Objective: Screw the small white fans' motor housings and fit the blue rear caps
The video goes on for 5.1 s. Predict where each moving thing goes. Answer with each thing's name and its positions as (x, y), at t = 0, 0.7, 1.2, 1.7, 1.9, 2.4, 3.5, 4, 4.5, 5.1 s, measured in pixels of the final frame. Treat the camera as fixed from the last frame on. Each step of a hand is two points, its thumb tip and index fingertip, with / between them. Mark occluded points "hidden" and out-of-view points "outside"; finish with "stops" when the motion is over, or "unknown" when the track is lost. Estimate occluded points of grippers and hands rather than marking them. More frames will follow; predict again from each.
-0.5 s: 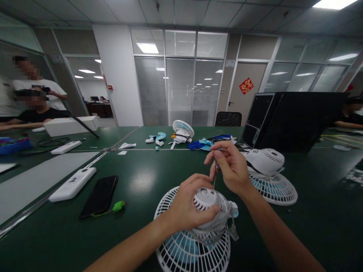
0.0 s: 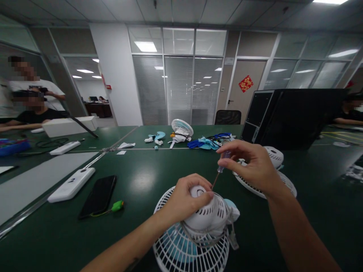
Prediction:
purple-handled screwdriver: (220, 169) (214, 169) (213, 170) (215, 172) (214, 168) (212, 170) (210, 171) (212, 171) (207, 171) (214, 172)
right hand: (214, 160)/(214, 153) (211, 156)/(208, 148) (208, 160)/(211, 149) (211, 162)/(215, 156) (207, 161)/(212, 150) (206, 164)/(205, 154) (206, 167)/(206, 149) (204, 168)/(206, 152) (212, 164)/(197, 148) (208, 169)/(209, 158)

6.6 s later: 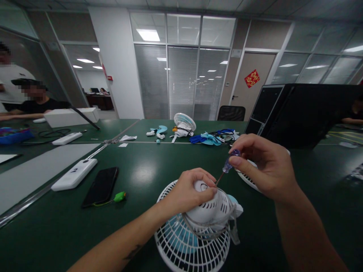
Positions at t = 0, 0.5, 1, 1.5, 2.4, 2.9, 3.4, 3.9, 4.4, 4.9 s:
purple-handled screwdriver: (226, 168) (295, 123) (245, 194) (246, 197) (247, 205) stops
light blue rear cap: hidden hidden hidden hidden (247, 182) (207, 188) (210, 183) (206, 188) (207, 188) (209, 185)
left hand: (216, 192)/(215, 193) (215, 190)/(214, 193) (218, 190)/(213, 193) (216, 181)/(210, 183) (205, 171)/(210, 178) (198, 167)/(206, 171) stops
right hand: (225, 158)/(231, 158) (323, 119)/(328, 120) (251, 200)/(249, 198) (238, 214)/(232, 201) (243, 189)/(239, 178) (211, 192)/(200, 184) (210, 179)/(206, 180) (205, 182)/(200, 183) (207, 183)/(202, 184) (207, 184)/(202, 182)

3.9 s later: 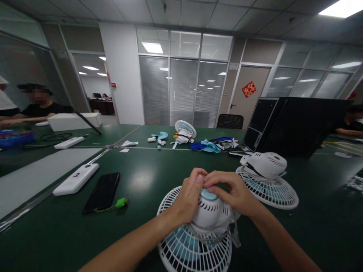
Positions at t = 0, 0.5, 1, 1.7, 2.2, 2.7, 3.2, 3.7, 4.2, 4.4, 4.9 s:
left hand: (201, 173)/(210, 180) (201, 173)/(209, 180) (202, 173)/(209, 180) (203, 176)/(208, 178) (204, 180)/(209, 178) (201, 175)/(207, 176) (199, 174)/(206, 175) (206, 177)/(208, 176) stops
right hand: (207, 188)/(202, 189) (209, 189)/(204, 190) (210, 190)/(205, 189) (212, 189)/(205, 195) (212, 187)/(204, 193) (210, 205)/(204, 194) (216, 201)/(201, 188) (216, 200)/(201, 185) (211, 191)/(204, 190) (210, 190)/(203, 191) (207, 188)/(206, 192)

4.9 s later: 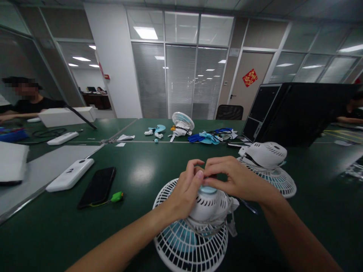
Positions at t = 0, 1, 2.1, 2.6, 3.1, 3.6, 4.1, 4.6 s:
light blue rear cap: (208, 188) (207, 186) (207, 184) (202, 183) (203, 181) (206, 183) (202, 183) (204, 186)
left hand: (201, 169)/(205, 166) (200, 166)/(205, 166) (195, 165)/(203, 165) (211, 208)/(211, 171) (215, 198)/(211, 162) (209, 194)/(207, 164) (214, 199)/(204, 161) (213, 199)/(213, 173)
right hand: (202, 181)/(201, 185) (210, 187)/(203, 189) (194, 180)/(206, 183) (198, 171)/(201, 174) (200, 167)/(199, 171) (208, 186)/(199, 181) (200, 180)/(209, 184) (201, 178)/(214, 187)

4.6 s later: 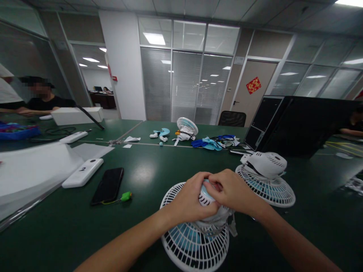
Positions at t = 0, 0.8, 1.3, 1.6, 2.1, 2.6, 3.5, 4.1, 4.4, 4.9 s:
small white fan with blue blades: (199, 221) (198, 222) (198, 222) (197, 223) (197, 223) (199, 225) (199, 227) stops
left hand: (217, 204)/(217, 180) (218, 205)/(210, 171) (221, 205)/(209, 170) (221, 204)/(212, 172) (222, 204)/(209, 169) (223, 213)/(217, 179) (221, 205)/(219, 194) (221, 206)/(217, 194) (220, 206)/(216, 193) (219, 203)/(215, 193)
right hand: (206, 184)/(217, 193) (206, 184)/(218, 194) (209, 197)/(204, 185) (208, 201)/(211, 186) (214, 194)/(207, 183) (206, 188)/(220, 196) (209, 192)/(211, 196) (208, 190)/(211, 195) (208, 190)/(213, 196) (208, 187)/(210, 194)

